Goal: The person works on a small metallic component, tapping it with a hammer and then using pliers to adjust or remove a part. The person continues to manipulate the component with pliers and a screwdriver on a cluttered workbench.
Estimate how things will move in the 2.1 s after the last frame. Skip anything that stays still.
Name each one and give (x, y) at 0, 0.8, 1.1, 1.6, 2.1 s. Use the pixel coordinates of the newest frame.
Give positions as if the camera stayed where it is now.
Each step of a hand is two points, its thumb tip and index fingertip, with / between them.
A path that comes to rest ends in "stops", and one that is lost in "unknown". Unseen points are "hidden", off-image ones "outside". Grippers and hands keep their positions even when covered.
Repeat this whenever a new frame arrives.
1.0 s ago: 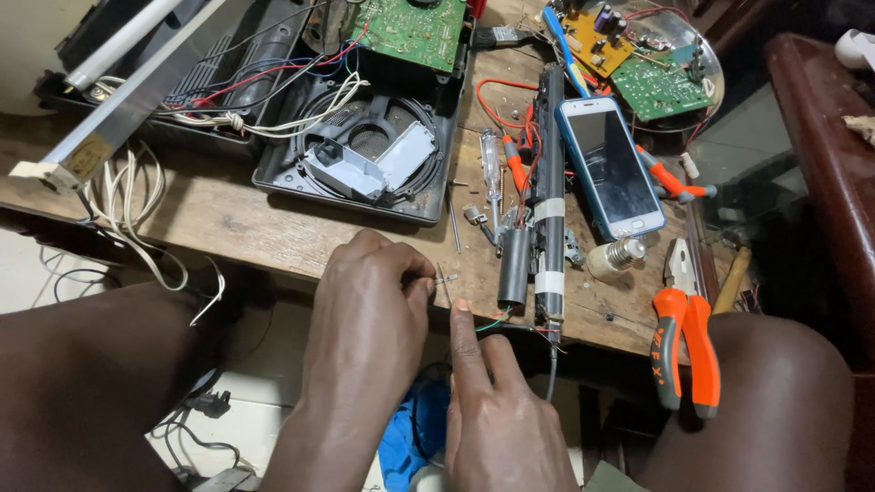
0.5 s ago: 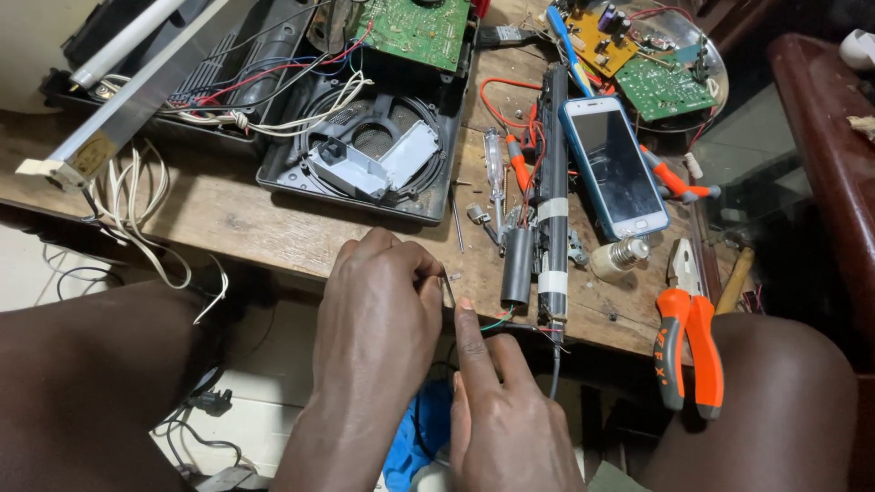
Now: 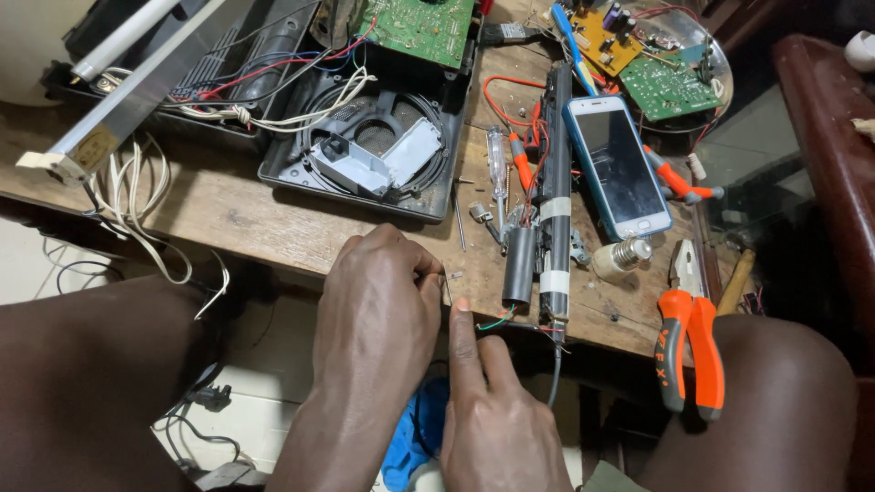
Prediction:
orange and black utility knife: (448, 292) (447, 285) (445, 280) (449, 288) (533, 375)
left hand: (423, 276)/(431, 276) (413, 274)/(421, 295) (438, 283)/(427, 280) (410, 286)/(425, 268) (438, 247)/(455, 227)
right hand: (454, 390)/(462, 296) (454, 378)/(460, 287) (461, 375)/(460, 280) (452, 378)/(464, 293) (527, 410)/(541, 325)

